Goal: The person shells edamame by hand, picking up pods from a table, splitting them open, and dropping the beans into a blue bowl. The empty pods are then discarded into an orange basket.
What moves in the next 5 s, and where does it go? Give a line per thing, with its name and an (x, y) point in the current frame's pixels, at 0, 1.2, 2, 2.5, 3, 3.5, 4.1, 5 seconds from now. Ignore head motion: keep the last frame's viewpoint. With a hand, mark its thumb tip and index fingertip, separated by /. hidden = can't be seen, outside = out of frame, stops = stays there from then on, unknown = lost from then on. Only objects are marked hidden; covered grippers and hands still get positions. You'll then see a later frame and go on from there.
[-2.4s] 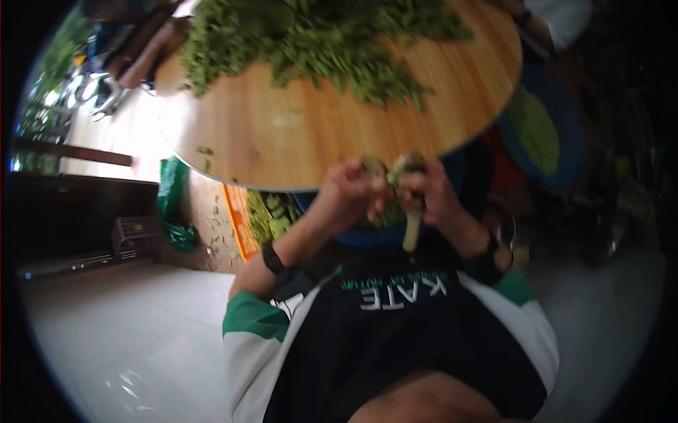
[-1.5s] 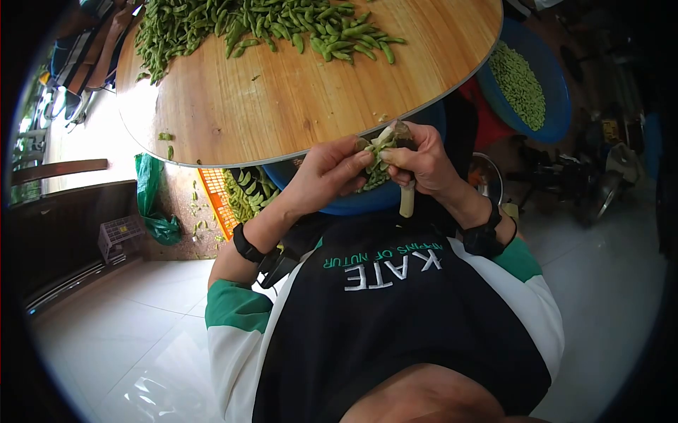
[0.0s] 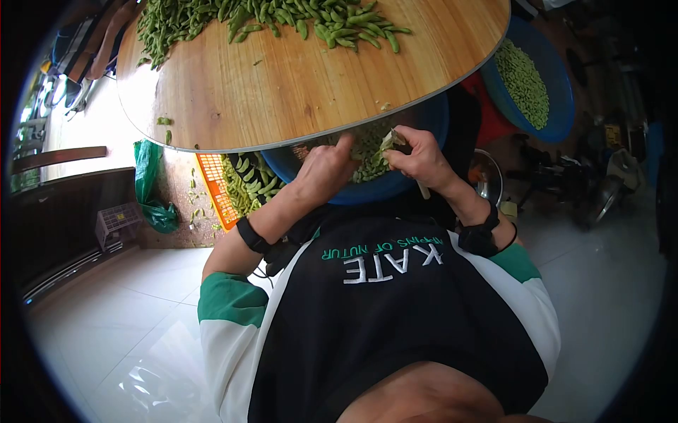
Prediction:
small knife with cream handle: (415, 173) (396, 193) (386, 167) (386, 161) (400, 173) (391, 182) (404, 173) (427, 177)
green edamame pod: hidden hidden (341, 106) (342, 104) (357, 111) (349, 111) (364, 112) (384, 122)
left hand: (354, 163)/(349, 144) (341, 38)/(344, 30) (338, 115)/(338, 120) (326, 109)/(332, 103) (348, 126)/(351, 120) (346, 128)/(339, 117) (354, 99)/(361, 120) (379, 130)/(386, 127)
right hand: (385, 152)/(388, 153) (382, 138)/(365, 140) (364, 118)/(340, 106) (365, 113)/(341, 107) (383, 114)/(358, 117) (377, 115)/(356, 120) (387, 122)/(363, 120) (405, 141)/(388, 124)

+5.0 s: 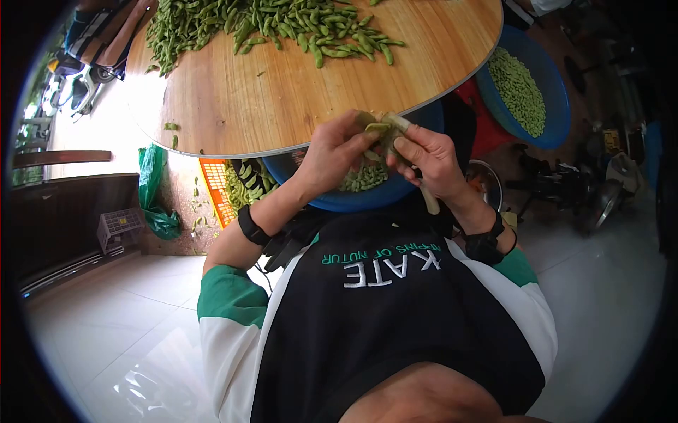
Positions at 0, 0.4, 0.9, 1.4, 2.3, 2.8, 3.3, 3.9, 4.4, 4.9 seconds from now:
small knife with cream handle: (418, 180) (411, 176) (405, 182) (403, 192) (406, 189) (402, 186) (394, 181) (388, 156) (378, 161) (386, 167)
green edamame pod: (377, 129) (381, 134) (379, 143) (375, 149) (368, 155) (368, 158) hidden hidden hidden hidden
green edamame pod: hidden hidden hidden hidden hidden hidden hidden (349, 90) (339, 105) (360, 119)
left hand: (372, 136)/(379, 134) (373, 150)/(368, 153) (369, 157)/(369, 162) (367, 169)/(356, 170) (363, 175)/(354, 173) (352, 174)/(342, 173) (283, 94)/(298, 78) (339, 95)/(340, 102) (331, 109)/(335, 107) (348, 120)/(348, 122)
right hand: (397, 146)/(381, 130) (389, 136)/(381, 139) (383, 145)/(376, 148) (379, 152)/(377, 159) (373, 155)/(372, 161) (370, 164)/(367, 162) (362, 152)/(350, 147) (369, 105)/(349, 94) (354, 121)/(337, 114) (367, 131)/(361, 110)

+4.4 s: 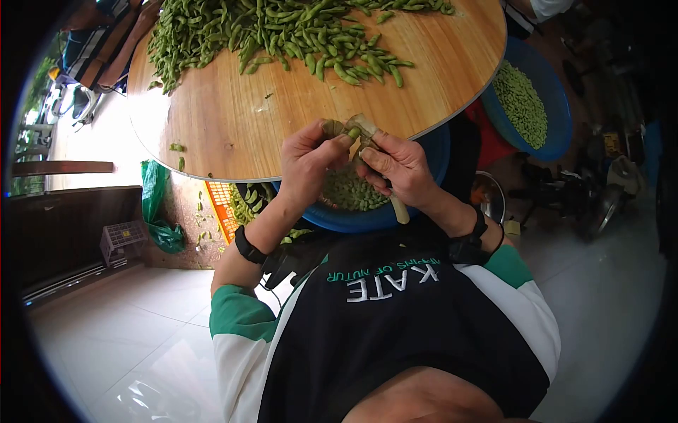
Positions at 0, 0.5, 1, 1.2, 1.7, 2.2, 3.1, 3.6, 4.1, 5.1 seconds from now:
small knife with cream handle: (392, 191) (399, 196) (406, 200) (414, 203) (403, 203) hidden hidden hidden hidden (406, 191)
green edamame pod: (353, 134) (373, 148) (372, 161) (349, 147) (360, 151) (365, 163) (372, 184) (356, 185) hidden hidden
left hand: (344, 138)/(349, 136) (361, 149)/(361, 150) (358, 161)/(361, 149) (351, 154)/(352, 147) (355, 157)/(358, 150) (357, 158)/(361, 165) (366, 192)/(364, 191) (346, 188)/(341, 188) (353, 84)/(345, 77) (357, 139)/(359, 141)
right hand: (368, 151)/(351, 143) (381, 160)/(374, 139) (383, 160)/(370, 154) (387, 165)/(371, 145) (380, 166)/(358, 150) (375, 179)/(370, 157) (384, 191)/(382, 174) (372, 186)/(367, 171) (390, 134)/(389, 117) (388, 145)/(362, 133)

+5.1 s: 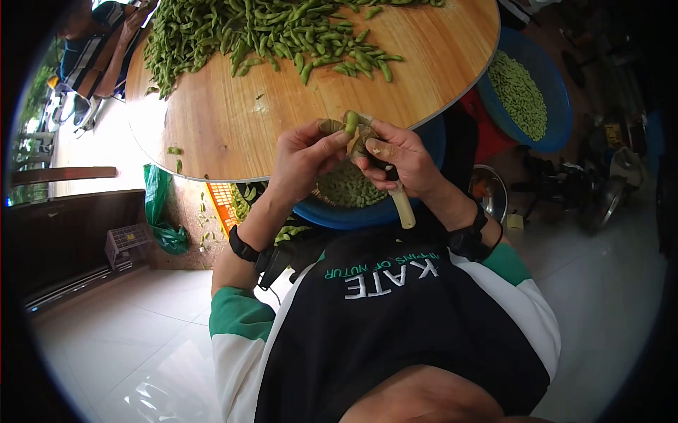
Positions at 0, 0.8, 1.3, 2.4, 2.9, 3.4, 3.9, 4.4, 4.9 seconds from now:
small knife with cream handle: (394, 186) (388, 194) (392, 198) (397, 172) (384, 174) (384, 181) (386, 186) (380, 182) (366, 149)
green edamame pod: hidden hidden hidden hidden (337, 112) (336, 123) (339, 122) (342, 126) (345, 142)
left hand: (344, 136)/(346, 138) (330, 133)/(336, 136) (342, 137)/(342, 136) (307, 71)/(298, 68) (325, 122)/(327, 123) (323, 130)/(323, 130) (334, 134)/(331, 124) (327, 128)/(332, 135) (335, 157)/(336, 155)
right hand: (373, 140)/(348, 129) (371, 137)/(345, 131) (376, 142)/(349, 127) (376, 137)/(366, 122) (364, 123)/(343, 107) (357, 135)/(335, 120) (366, 126)/(341, 117) (361, 138)/(342, 130) (351, 146)/(353, 125)

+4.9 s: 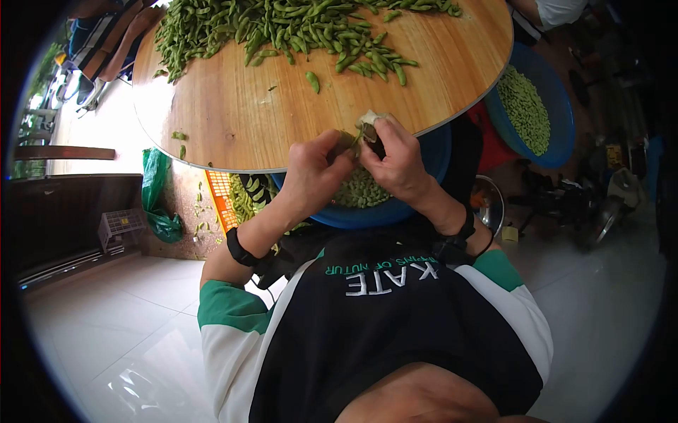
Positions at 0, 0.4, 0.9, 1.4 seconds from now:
small knife with cream handle: (378, 149) (390, 158) (404, 170) (396, 179)
green edamame pod: (314, 81) (314, 81) (339, 82) (361, 115)
left hand: (346, 155)/(346, 153) (273, 176)/(264, 178) (340, 87)/(336, 85) (356, 125)/(356, 123)
right hand: (363, 145)/(368, 125) (366, 170)/(363, 157) (393, 121)/(376, 103) (377, 134)/(358, 118)

